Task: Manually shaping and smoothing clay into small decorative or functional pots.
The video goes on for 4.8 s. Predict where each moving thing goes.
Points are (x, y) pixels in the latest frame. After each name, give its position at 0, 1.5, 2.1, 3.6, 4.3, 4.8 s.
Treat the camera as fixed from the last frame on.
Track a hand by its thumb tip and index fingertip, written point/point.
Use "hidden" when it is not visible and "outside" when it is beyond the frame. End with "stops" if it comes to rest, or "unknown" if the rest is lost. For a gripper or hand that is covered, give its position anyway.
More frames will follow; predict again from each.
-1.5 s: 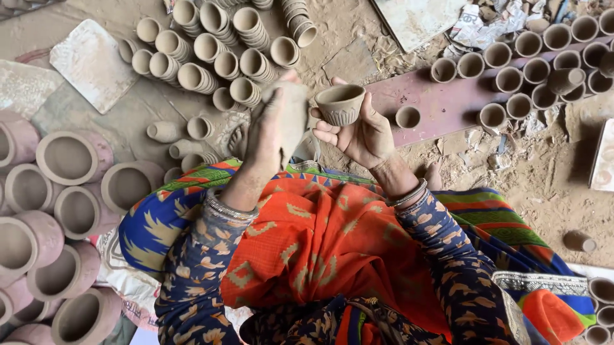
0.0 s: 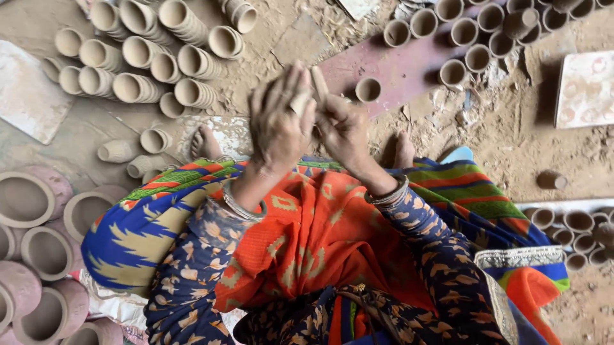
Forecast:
small patterned clay cup: (318, 88) (306, 98) hidden (282, 107) (284, 120) (286, 127)
dusty sandpaper sheet: (299, 102) (237, 73) (276, 106) (231, 74) (275, 94) (254, 102)
left hand: (312, 103)/(303, 70) (243, 84)/(250, 50) (314, 106)/(299, 63) (205, 37)/(232, 20) (326, 76)/(308, 26) (286, 73)/(281, 42)
right hand: (313, 112)/(313, 108) (313, 122)/(310, 114) (300, 116)/(298, 109) (295, 133)/(294, 127) (309, 126)/(303, 124) (289, 146)/(286, 142)

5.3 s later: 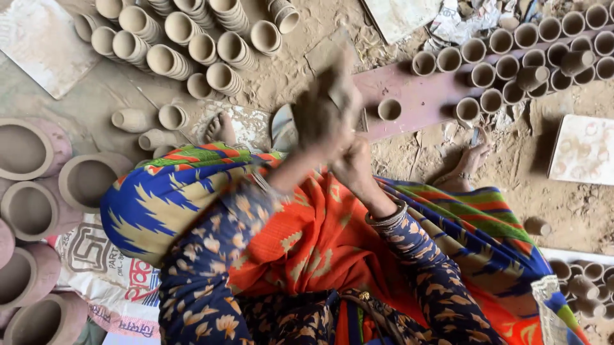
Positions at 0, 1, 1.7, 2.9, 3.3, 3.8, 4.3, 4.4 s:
small patterned clay cup: (319, 124) (344, 122) (359, 131) hidden (343, 103) (345, 72) (336, 70) (329, 73)
dusty sandpaper sheet: (317, 103) hidden hidden (347, 88) (335, 64) (315, 24) (312, 39) (314, 44)
left hand: (346, 88)/(338, 50) (333, 60)/(364, 39) (369, 90)/(384, 62) (379, 74)/(383, 37) (297, 4)/outside outside outside (292, 7)/outside
right hand: (321, 143)/(320, 139) (345, 140)/(340, 128) (360, 142)/(355, 132) (353, 136)/(345, 132) (347, 129)/(345, 122) (376, 73)/(356, 59) (345, 92)/(342, 73) (333, 95)/(325, 82)

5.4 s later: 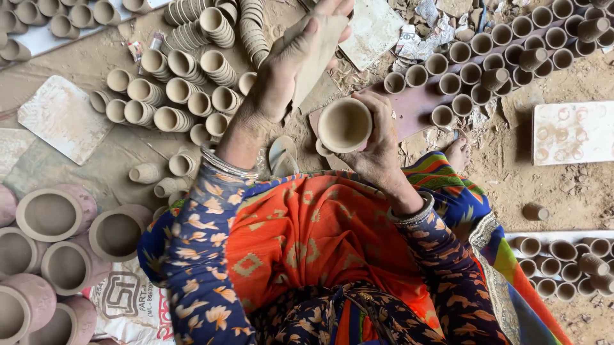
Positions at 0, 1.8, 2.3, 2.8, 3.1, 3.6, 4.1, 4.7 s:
small patterned clay cup: (344, 126) (319, 168) (320, 169) (320, 171) (321, 171) (339, 150) (369, 148) (408, 145)
dusty sandpaper sheet: (317, 58) hidden (301, 188) (314, 170) (322, 159) (353, 161) (397, 163) (328, 98)
left hand: (307, 27)/outside (321, 89)/(326, 83) (319, 138)/(327, 117) (381, 229)/(377, 192) (331, 127)/(340, 119) (373, 122)/(379, 103) (429, 159)/(438, 133) (340, 74)/(350, 57)
right hand: (323, 143)/(358, 97) (319, 178)/(316, 150) (300, 196)/(314, 169) (303, 164)/(296, 164) (319, 179)/(327, 153) (340, 147)/(342, 136) (354, 143)/(345, 143) (422, 113)/(378, 129)

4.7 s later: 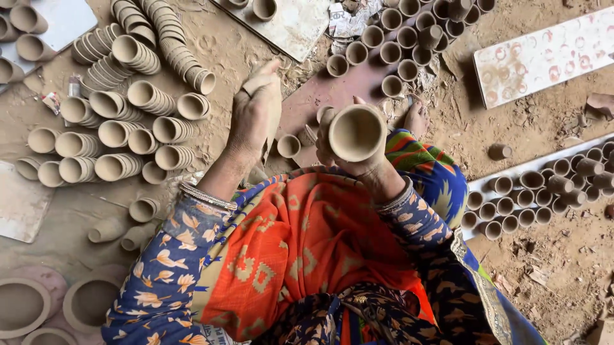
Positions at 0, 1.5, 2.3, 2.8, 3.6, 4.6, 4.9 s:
small patterned clay cup: (356, 133) (347, 116) (355, 131) (344, 122) (353, 133) (366, 115) (365, 115)
dusty sandpaper sheet: (270, 107) (304, 115) (319, 129) (317, 131) (315, 133) (325, 96) (342, 144)
left hand: (273, 82)/(279, 62) (345, 140)/(347, 126) (347, 150)/(350, 154) (341, 136)/(343, 135) (344, 144)/(350, 144) (350, 131)/(348, 123) (352, 132)/(358, 121)
right hand: (360, 99)/(323, 126) (367, 86)/(340, 101) (370, 100)/(345, 112) (363, 88)/(343, 117) (365, 101)/(345, 113) (371, 94)/(352, 110) (379, 97)/(351, 101)

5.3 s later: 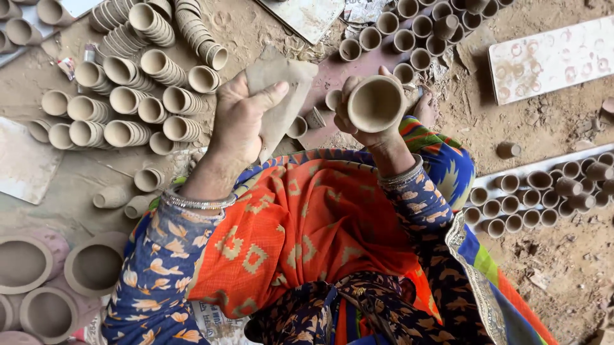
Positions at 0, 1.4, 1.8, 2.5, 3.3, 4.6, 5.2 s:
small patterned clay cup: (375, 104) hidden hidden (301, 95) (317, 97) (327, 113) (332, 109)
dusty sandpaper sheet: (282, 96) (292, 76) (280, 87) (269, 100) (277, 113) (268, 92) (285, 107)
left hand: (284, 85)/(287, 70) (267, 77)/(288, 70) (251, 86)/(271, 77) (250, 88)/(266, 75) (259, 101)/(277, 94) (297, 101)/(291, 77) (314, 112)/(309, 87)
right hand: (382, 67)/(347, 100) (297, 92)/(290, 70) (292, 105)/(283, 86) (296, 113)/(316, 69) (329, 78)/(295, 87) (334, 94)/(316, 100) (337, 94)/(328, 102)

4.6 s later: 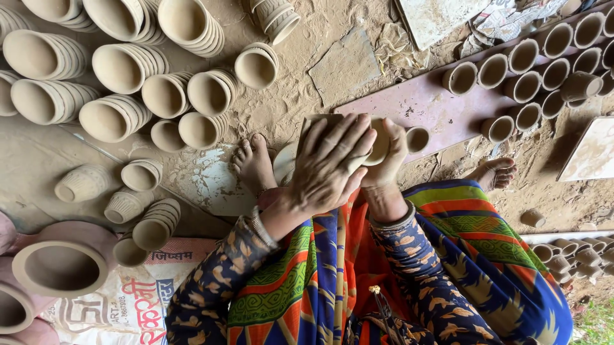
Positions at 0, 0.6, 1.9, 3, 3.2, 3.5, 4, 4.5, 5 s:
small patterned clay cup: (374, 142) (382, 140) (358, 136) (344, 113) (342, 114) (342, 115) (337, 126) (341, 124) (350, 125)
dusty sandpaper sheet: (321, 129) (332, 142) (311, 128) (308, 131) (307, 130) (307, 128) (309, 127) (313, 125) (311, 120)
left hand: (361, 161)/(365, 125) (369, 165)/(375, 128) (293, 125)/(304, 115) (260, 138)/(285, 119) (254, 147)/(279, 130) (289, 117)/(318, 98) (292, 115)/(321, 96) (320, 128)/(318, 101) (350, 146)/(349, 116)
right hand: (393, 122)/(365, 117) (396, 123)/(380, 128) (385, 123)/(349, 116) (375, 112)/(352, 103) (373, 111)/(347, 106) (372, 112)/(349, 107) (340, 151)/(343, 133) (344, 147)/(343, 131) (347, 145)/(345, 129)

